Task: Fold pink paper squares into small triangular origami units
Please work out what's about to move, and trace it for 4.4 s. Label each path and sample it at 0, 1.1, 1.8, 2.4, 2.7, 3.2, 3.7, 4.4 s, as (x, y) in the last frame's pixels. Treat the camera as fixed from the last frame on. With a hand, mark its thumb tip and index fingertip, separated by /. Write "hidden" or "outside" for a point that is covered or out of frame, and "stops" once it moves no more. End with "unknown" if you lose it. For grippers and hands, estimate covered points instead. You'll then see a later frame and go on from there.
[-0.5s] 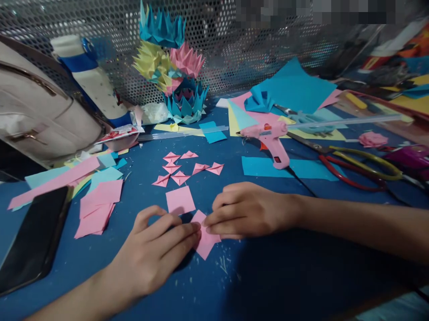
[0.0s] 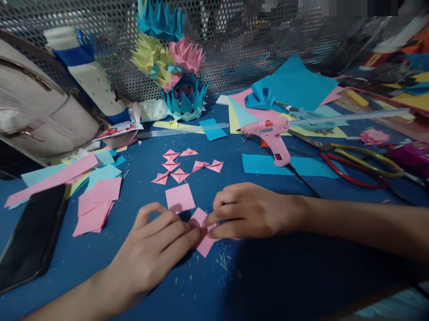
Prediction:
small creased pink paper square: (202, 226) (203, 231) (202, 230) (203, 231) (203, 232) (198, 243) (200, 239) (203, 236)
left hand: (188, 237)/(202, 231) (196, 250)/(202, 240) (189, 258)/(202, 249) (194, 262)/(208, 244) (194, 270)/(208, 246) (192, 270)/(204, 246) (189, 271)/(206, 247) (205, 244)/(197, 234)
right hand: (223, 236)/(210, 234) (218, 238)/(218, 237) (219, 240)/(215, 236) (219, 240)/(221, 236) (222, 250)/(211, 237) (204, 264)/(196, 244) (212, 254)/(204, 237) (212, 255)/(211, 222)

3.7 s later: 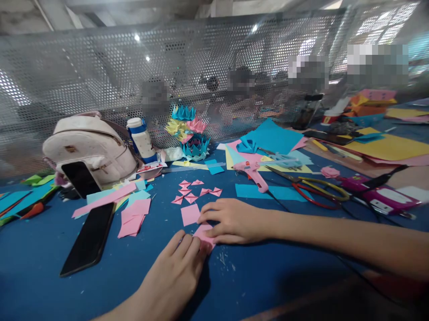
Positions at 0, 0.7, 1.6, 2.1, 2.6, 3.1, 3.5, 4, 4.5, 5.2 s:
small creased pink paper square: (205, 236) (207, 236) (207, 220) (207, 217) (205, 215) (208, 218) (214, 228) (214, 230) stops
left hand: (197, 258)/(209, 244) (209, 242)/(203, 234) (197, 210)/(201, 204) (206, 215)/(201, 218) (203, 216)/(200, 213) (197, 218)/(211, 228) (209, 236)/(216, 234) (204, 247)/(217, 240) (204, 240)/(213, 232) (205, 239)/(212, 233)
right hand: (213, 243)/(207, 237) (213, 247)/(213, 228) (210, 219)/(210, 213) (210, 224)/(207, 212) (209, 210)/(212, 215) (210, 213)/(207, 209) (213, 222)/(211, 223) (213, 223)/(211, 222) (215, 226)/(210, 226) (218, 225)/(211, 227)

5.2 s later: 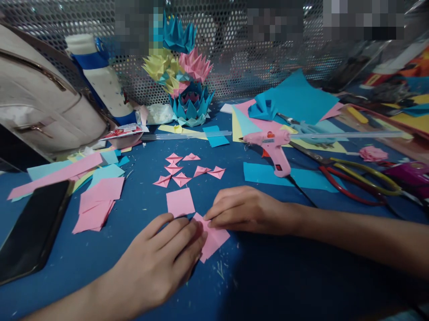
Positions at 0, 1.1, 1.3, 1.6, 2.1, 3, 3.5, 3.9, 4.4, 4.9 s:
small creased pink paper square: (212, 237) (212, 236) (212, 237) (212, 237) (212, 239) (209, 235) (211, 234) (228, 243) (229, 247) (228, 240)
left hand: (198, 247)/(209, 236) (197, 249)/(210, 233) (198, 249)/(210, 233) (198, 250)/(210, 233) (198, 250)/(213, 234) (204, 216)/(205, 220) (206, 216)/(203, 223) (218, 238)/(210, 248) (208, 262)/(222, 245) (207, 261)/(221, 242)
right hand: (220, 230)/(208, 231) (215, 228)/(207, 225) (216, 226)/(206, 225) (215, 228)/(201, 222) (231, 236)/(232, 235) (215, 229)/(216, 222) (214, 225)/(218, 222) (221, 219)/(218, 226) (220, 224)/(217, 221) (223, 218)/(223, 220)

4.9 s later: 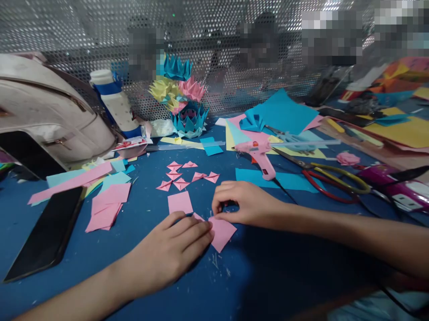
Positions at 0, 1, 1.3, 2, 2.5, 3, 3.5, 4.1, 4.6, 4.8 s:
left hand: (202, 248)/(215, 235) (201, 246)/(215, 233) (201, 247)/(215, 234) (196, 244)/(223, 228) (193, 243)/(220, 228) (198, 244)/(223, 233) (202, 247)/(222, 241) (203, 249)/(218, 235) stops
right hand: (217, 215)/(217, 217) (224, 229)/(219, 229) (223, 228)/(221, 231) (221, 229)/(218, 229) (223, 232)/(236, 229) (226, 222)/(224, 220) (220, 228)/(224, 227) (215, 220)/(209, 222) (220, 222)/(217, 220) (219, 222)/(217, 219)

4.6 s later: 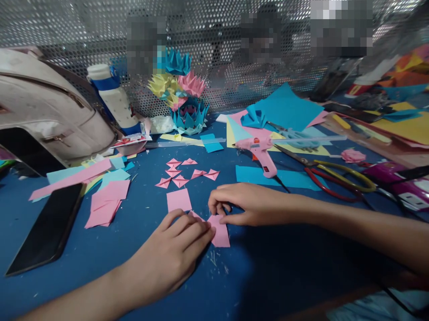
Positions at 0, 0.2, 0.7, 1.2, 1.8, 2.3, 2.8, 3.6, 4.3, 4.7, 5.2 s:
right hand: (219, 220)/(215, 218) (218, 219)/(216, 217) (213, 217)/(213, 218) (217, 217)/(216, 216) (223, 220)/(218, 223) (225, 217)/(217, 220) (223, 224)/(217, 223) (233, 224)/(245, 225) (217, 222)/(229, 216) (219, 215)/(224, 215) (221, 219)/(221, 215)

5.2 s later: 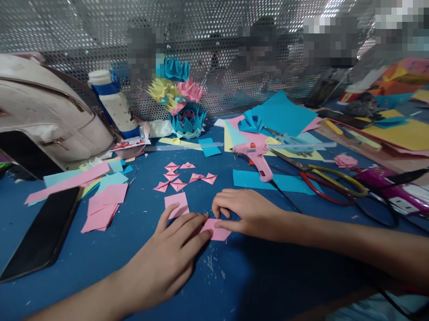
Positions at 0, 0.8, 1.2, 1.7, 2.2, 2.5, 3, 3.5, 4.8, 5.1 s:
left hand: (192, 250)/(214, 234) (192, 249)/(218, 236) (201, 265)/(221, 250) (198, 258)/(218, 246) (198, 260)/(220, 248) (204, 275)/(227, 261) (203, 270)/(224, 244) (201, 269)/(224, 244) (197, 260)/(221, 242) (198, 262)/(222, 242)
right hand: (218, 223)/(218, 218) (215, 222)/(214, 215) (217, 223)/(218, 221) (215, 222)/(215, 222) (216, 213)/(213, 215) (213, 228)/(206, 237) (218, 218)/(211, 214) (221, 227)/(219, 221) (216, 229)/(221, 231) (216, 230)/(221, 232)

